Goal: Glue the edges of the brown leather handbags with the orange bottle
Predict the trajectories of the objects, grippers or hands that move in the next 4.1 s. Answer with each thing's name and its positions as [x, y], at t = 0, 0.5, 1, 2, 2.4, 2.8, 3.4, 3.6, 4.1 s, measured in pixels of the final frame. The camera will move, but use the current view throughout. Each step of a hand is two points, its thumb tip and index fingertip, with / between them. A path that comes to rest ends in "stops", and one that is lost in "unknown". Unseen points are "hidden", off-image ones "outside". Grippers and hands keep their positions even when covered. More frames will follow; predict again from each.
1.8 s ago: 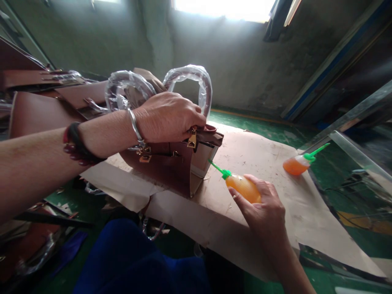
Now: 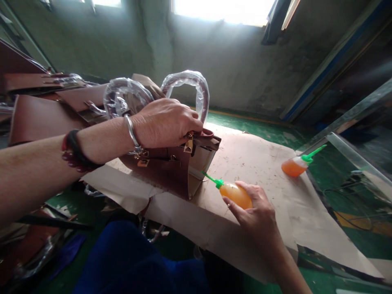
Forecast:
brown leather handbag: [170, 159] [168, 164] [158, 170] [153, 175] [151, 177] [148, 180] [147, 180] stops
orange glue bottle with green nozzle: [235, 194] [229, 192] [227, 198] [225, 205] [228, 197] [223, 210] [225, 214] [221, 219] [219, 225]
left hand: [189, 131]/[193, 133] [178, 143]/[187, 143] [173, 166]/[176, 167] unknown
right hand: [228, 195]/[236, 182] [224, 196]/[228, 185] [223, 200]/[226, 188] [222, 208]/[224, 195] [223, 204]/[225, 191] [220, 214]/[221, 200] [220, 218]/[222, 203] [217, 223]/[219, 208] [214, 230]/[216, 214]

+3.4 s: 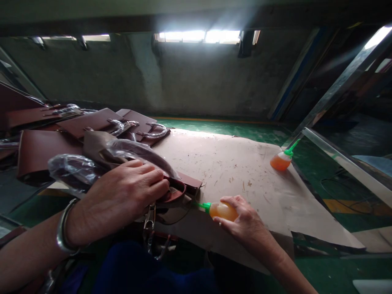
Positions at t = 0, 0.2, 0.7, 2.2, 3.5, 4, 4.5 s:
brown leather handbag: [150, 188] [148, 188] [148, 187] [144, 188] [143, 189] [131, 193] [145, 185]
orange glue bottle with green nozzle: [223, 212] [220, 218] [219, 223] [215, 240] hidden [219, 238] [221, 228]
left hand: [172, 193]/[167, 188] [171, 197]/[166, 192] [170, 204]/[165, 199] [161, 214]/[162, 204] [157, 206]/[163, 201] [146, 213]/[157, 202] [159, 211]/[166, 196]
right hand: [218, 217]/[219, 203] [216, 222]/[217, 208] [214, 228]/[215, 214] [208, 245]/[209, 225] unknown

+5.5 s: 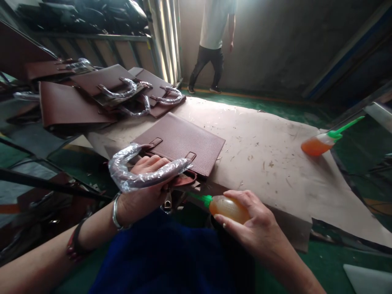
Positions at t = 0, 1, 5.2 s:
brown leather handbag: [171, 151] [170, 152] [179, 139]
orange glue bottle with green nozzle: [228, 210] [222, 220] [218, 203]
left hand: [180, 177]/[184, 170] [173, 177]/[183, 171] [152, 161]/[148, 151]
right hand: [221, 211]/[223, 195] [216, 223]/[217, 204] [217, 211]/[216, 183]

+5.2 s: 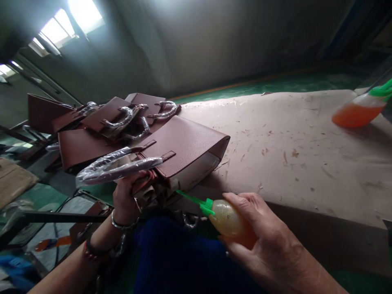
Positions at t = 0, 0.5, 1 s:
orange glue bottle with green nozzle: [232, 222] [210, 222] [211, 232]
right hand: [233, 232]/[223, 197] [223, 231]/[207, 209] [206, 231]/[208, 233]

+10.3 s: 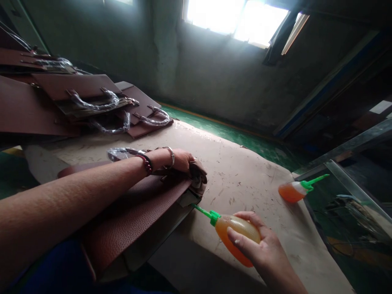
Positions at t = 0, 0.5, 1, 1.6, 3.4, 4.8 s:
orange glue bottle with green nozzle: [237, 237] [237, 235] [234, 239] [239, 233] [224, 255] [218, 262]
right hand: [230, 226]/[234, 220] [230, 229]/[234, 223] [230, 230]/[234, 224] [234, 231]/[237, 214] [217, 254]/[222, 234] [212, 260]/[219, 240]

